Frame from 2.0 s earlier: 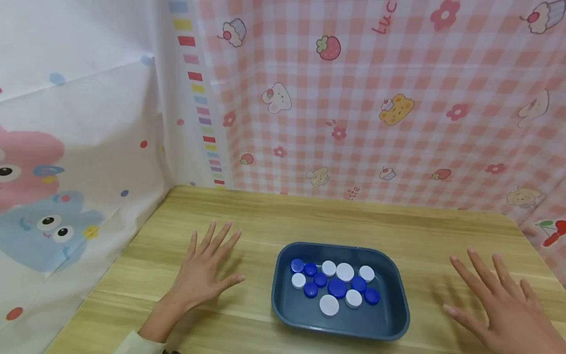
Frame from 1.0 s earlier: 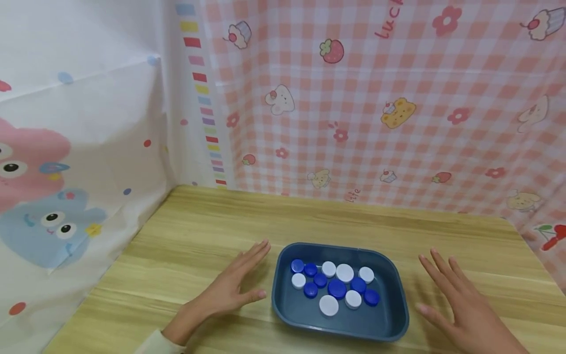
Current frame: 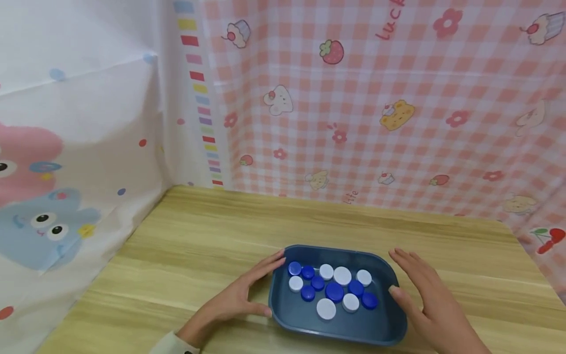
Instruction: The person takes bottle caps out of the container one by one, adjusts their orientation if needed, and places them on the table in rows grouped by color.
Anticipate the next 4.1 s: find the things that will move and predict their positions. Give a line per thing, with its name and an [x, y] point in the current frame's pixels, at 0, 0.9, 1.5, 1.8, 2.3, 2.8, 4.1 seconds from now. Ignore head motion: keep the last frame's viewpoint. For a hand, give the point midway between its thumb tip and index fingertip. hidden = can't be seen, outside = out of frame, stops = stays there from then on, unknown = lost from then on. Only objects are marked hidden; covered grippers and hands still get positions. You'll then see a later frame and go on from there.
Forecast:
right hand: [382, 266] [348, 272] [329, 288] [328, 289] [323, 296] [318, 310] [321, 312]

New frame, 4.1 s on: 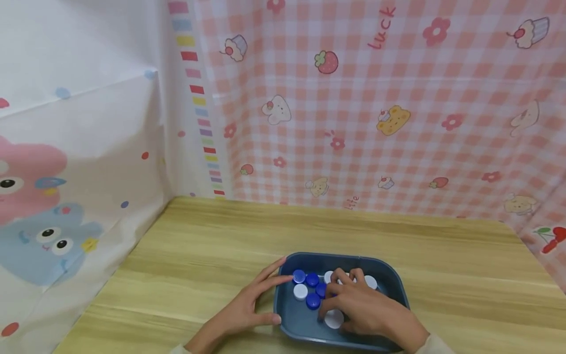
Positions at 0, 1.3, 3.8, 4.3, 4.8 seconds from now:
large white bottle cap: [334, 319] [320, 319] hidden hidden hidden
right hand: [325, 319] [311, 317] unknown

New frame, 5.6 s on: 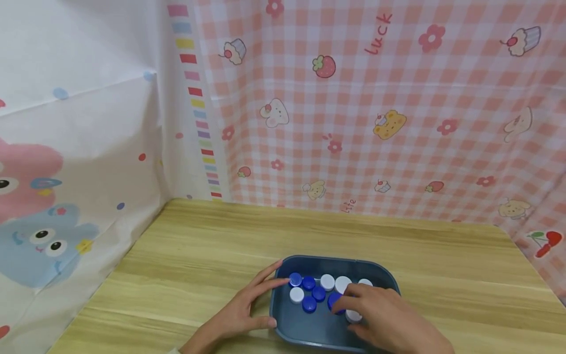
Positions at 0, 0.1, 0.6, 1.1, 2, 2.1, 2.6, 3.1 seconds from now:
small white bottle cap: [354, 315] [354, 315] [354, 315] [354, 316] [354, 319] [353, 319] [349, 320] [342, 324]

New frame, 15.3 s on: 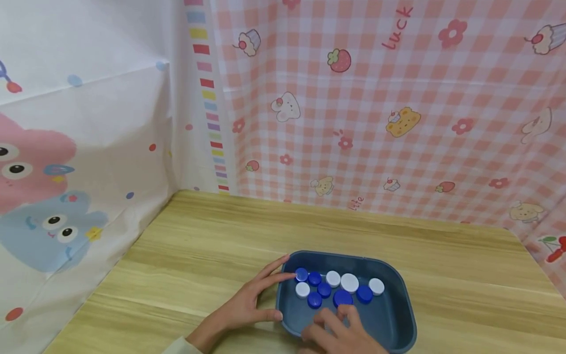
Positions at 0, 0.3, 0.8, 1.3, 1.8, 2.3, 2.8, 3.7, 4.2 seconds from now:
right hand: outside [314, 328] [339, 302] [335, 299] [333, 301] [333, 302] [332, 304] [334, 302] [330, 300]

